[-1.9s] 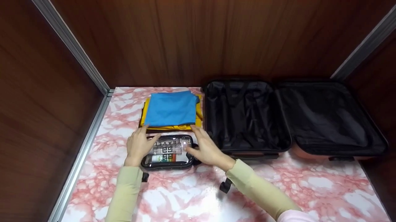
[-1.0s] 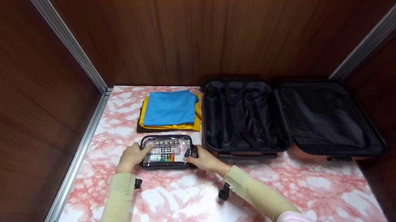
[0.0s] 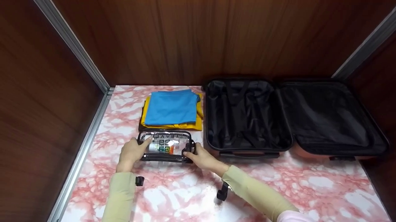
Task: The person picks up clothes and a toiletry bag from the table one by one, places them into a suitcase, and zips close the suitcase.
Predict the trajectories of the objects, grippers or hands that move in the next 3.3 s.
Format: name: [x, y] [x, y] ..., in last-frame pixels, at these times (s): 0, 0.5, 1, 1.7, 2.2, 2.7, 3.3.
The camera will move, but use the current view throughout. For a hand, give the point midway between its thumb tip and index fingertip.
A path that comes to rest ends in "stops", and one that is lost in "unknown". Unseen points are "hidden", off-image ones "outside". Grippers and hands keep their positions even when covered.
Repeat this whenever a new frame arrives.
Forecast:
clear toiletry bag with black trim: [165, 146] [166, 140] [167, 135] [174, 123] [182, 117] [192, 111] [205, 103]
left hand: [149, 139] [149, 132] [147, 126] [153, 115] [158, 108] [169, 105] [182, 99]
right hand: [191, 148] [192, 144] [192, 139] [202, 125] [209, 119] [218, 112] [231, 104]

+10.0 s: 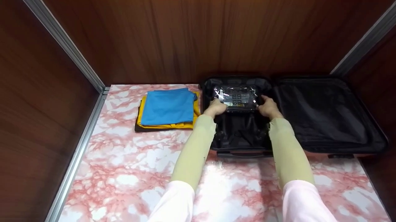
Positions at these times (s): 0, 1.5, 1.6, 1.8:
left hand: [225, 104] [219, 81] [217, 79] [214, 78]
right hand: [263, 99] [255, 82] stops

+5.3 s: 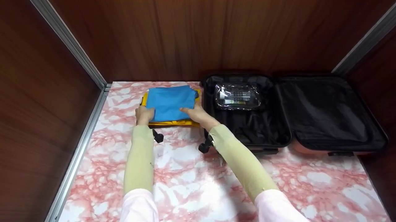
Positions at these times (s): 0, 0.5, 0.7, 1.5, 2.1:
left hand: [152, 107] [154, 106] [155, 107] [159, 101] [166, 91]

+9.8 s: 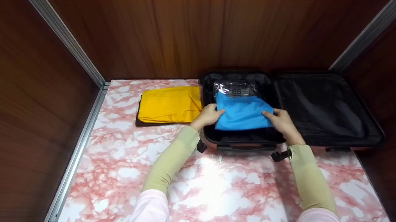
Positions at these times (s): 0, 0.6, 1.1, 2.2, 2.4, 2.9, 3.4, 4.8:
left hand: [226, 109] [219, 114] [219, 116] [220, 121] [220, 121] [222, 122] [225, 111] [207, 91]
right hand: [266, 111] [266, 120] [266, 125] [266, 126] [266, 126] [266, 124] [266, 115] [247, 99]

